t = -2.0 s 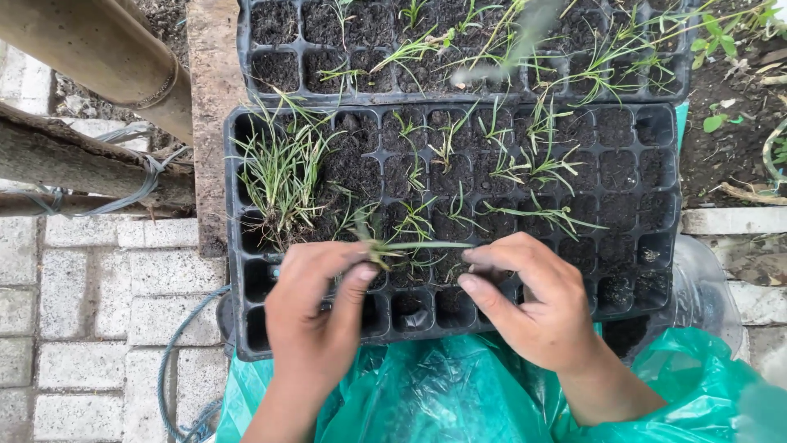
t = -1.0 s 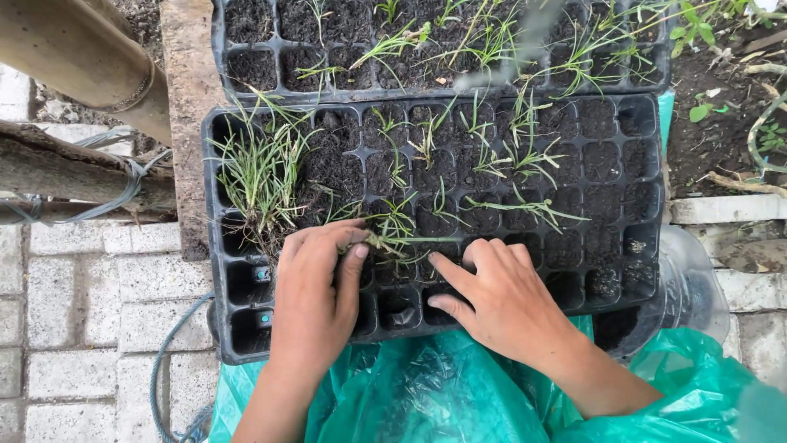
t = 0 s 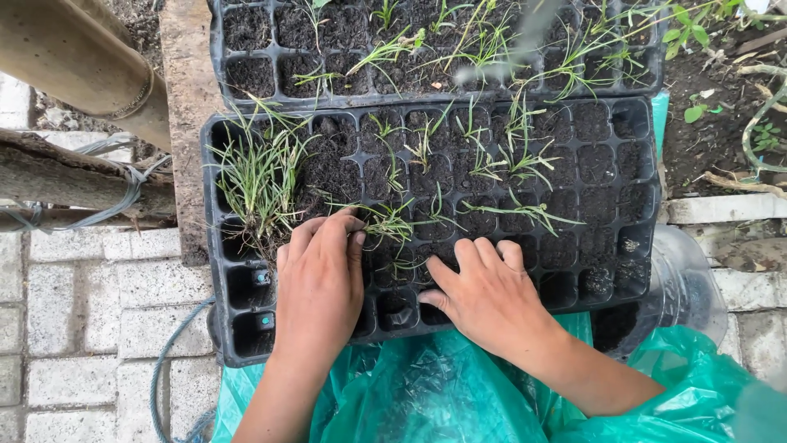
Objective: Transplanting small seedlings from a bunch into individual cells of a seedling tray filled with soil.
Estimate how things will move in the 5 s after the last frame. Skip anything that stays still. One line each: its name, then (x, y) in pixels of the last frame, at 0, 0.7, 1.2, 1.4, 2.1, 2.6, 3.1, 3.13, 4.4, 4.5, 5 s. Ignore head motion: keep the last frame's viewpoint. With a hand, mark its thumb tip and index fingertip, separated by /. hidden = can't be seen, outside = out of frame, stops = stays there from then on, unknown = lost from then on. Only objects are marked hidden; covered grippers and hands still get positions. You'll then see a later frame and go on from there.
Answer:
small grass-like seedling: (379, 228) (397, 259) (473, 284) (458, 272) (437, 272) (432, 261) (439, 264) stops
left hand: (360, 240)/(355, 224) (372, 271)/(369, 256) (449, 308)/(436, 277) (419, 296)/(419, 278) (432, 307)/(425, 270) (431, 293)/(421, 256) (429, 294)/(425, 259) (429, 293)/(424, 257) (426, 295)/(427, 262) (428, 297)/(429, 264) (392, 308)/(395, 292)
right hand: (427, 295)/(435, 262) (467, 280)/(472, 267) (479, 298)/(480, 283) (466, 277)/(454, 261) (447, 280)/(436, 263) (457, 268)/(451, 255) (457, 279)/(451, 262) (455, 278)/(450, 263) (454, 272)/(448, 260) (451, 271)/(445, 260) (484, 260)/(471, 248)

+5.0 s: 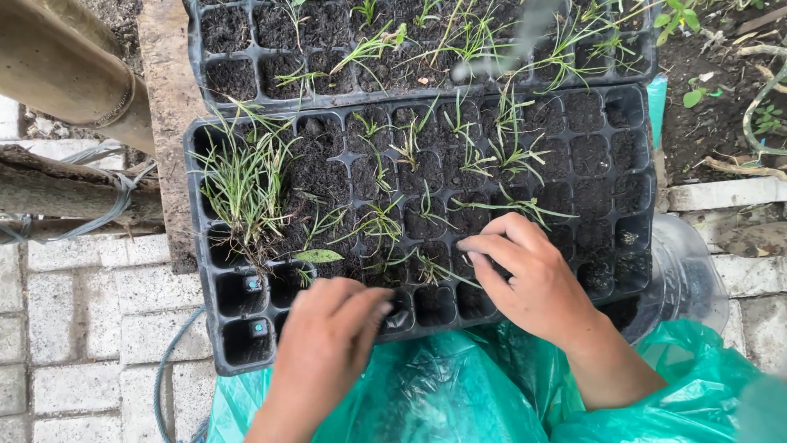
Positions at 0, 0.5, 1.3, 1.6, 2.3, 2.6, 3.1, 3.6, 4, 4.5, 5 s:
long-leaved grass-like seedling: hidden hidden hidden hidden (254, 180) (235, 206) (457, 257) (491, 324) stops
left hand: (384, 310)/(386, 294) (273, 243)/(253, 221) (239, 216)/(226, 211) (251, 215)/(231, 201) (257, 225)/(247, 215) (268, 232)/(254, 226) (434, 322)/(427, 303) (447, 344)/(440, 319) (442, 337)/(438, 316) (438, 336)/(434, 320) (433, 338)/(436, 322)
right hand: (477, 259)/(464, 247) (489, 265)/(475, 257) (488, 272)/(474, 264) (489, 274)/(473, 264) (491, 280)/(477, 265) (487, 278)/(482, 258) (437, 314)/(445, 286) (457, 338)/(463, 320) (457, 337)/(468, 321) (452, 338)/(460, 325) (453, 338)/(459, 326)

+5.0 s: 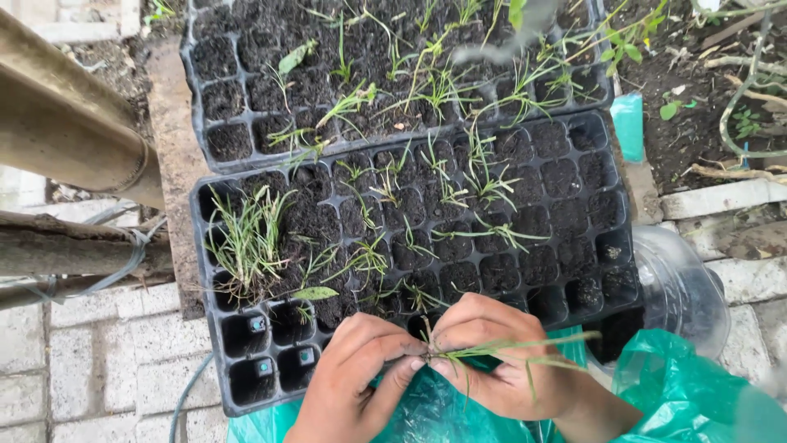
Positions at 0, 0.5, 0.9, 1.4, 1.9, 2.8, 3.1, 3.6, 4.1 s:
long-leaved grass-like seedling: (470, 352) (470, 338) (485, 323) (536, 286) (514, 326) (465, 307) (500, 332) (489, 342) (491, 325)
left hand: (419, 366)/(420, 350) (422, 346)/(420, 338) (438, 311)/(435, 309) (442, 322)/(442, 304) (470, 332)/(474, 305) (448, 331)/(455, 316) (476, 348)/(475, 330) (449, 346)/(449, 334) (462, 332)/(453, 334)
right hand: (435, 365)/(438, 353) (441, 337)/(442, 325) (452, 305)/(463, 297) (512, 289)/(514, 277) (479, 333)/(481, 313) (462, 326)/(465, 280) (500, 307)/(466, 279) (498, 305)/(465, 279) (487, 306)/(460, 282)

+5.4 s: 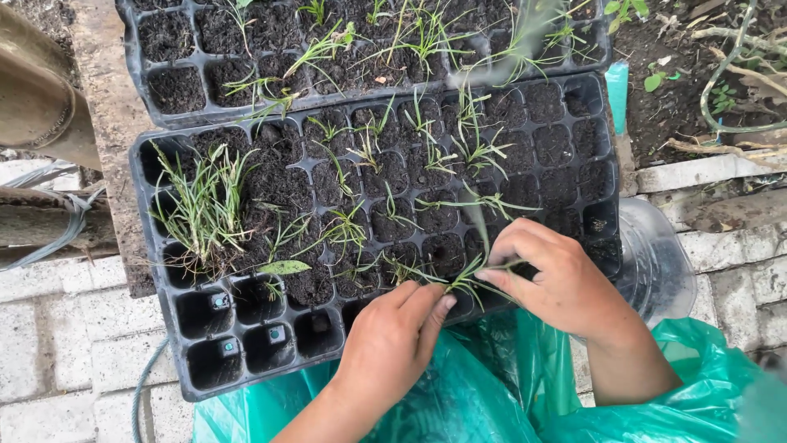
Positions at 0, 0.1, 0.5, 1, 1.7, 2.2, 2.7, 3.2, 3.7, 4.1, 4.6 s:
long-leaved grass-like seedling: (467, 278) (469, 284) (515, 270) (464, 266) (454, 256) stops
left hand: (445, 305)/(443, 294) (447, 305)/(443, 288) (455, 311)/(438, 268) (446, 307)/(440, 282) (443, 301)/(433, 260) (440, 290)/(432, 254) (430, 288)/(425, 247) (424, 298)/(427, 252) (435, 300)/(431, 253) (436, 321)/(437, 276) (331, 305)/(304, 308)
right hand: (485, 277)/(496, 266) (487, 310)/(474, 266) (505, 279)/(507, 265) (460, 270)/(450, 251) (454, 265)/(446, 249) (460, 274)/(442, 250) (469, 275)/(461, 257) (463, 265)/(450, 239) (465, 276)/(458, 259) (458, 285)/(447, 263) (495, 253)/(507, 250)

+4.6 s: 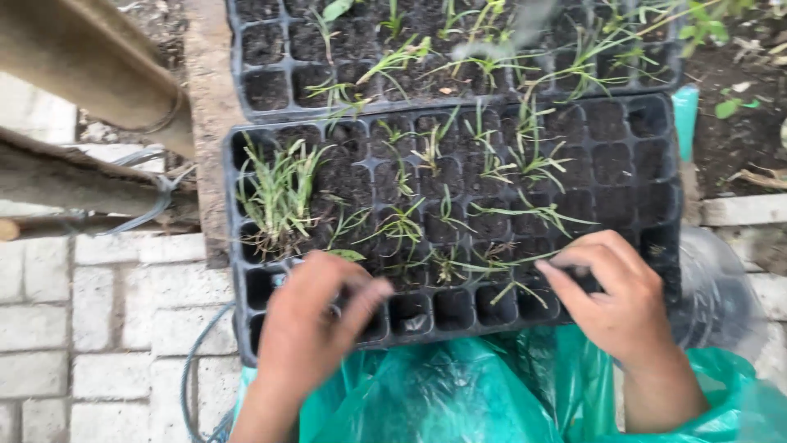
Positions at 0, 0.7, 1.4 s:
left hand: (387, 292)/(363, 291) (278, 226)/(264, 198) (292, 242)/(276, 219)
right hand: (546, 268)/(559, 265) (573, 260)/(579, 244) (581, 277)/(591, 261)

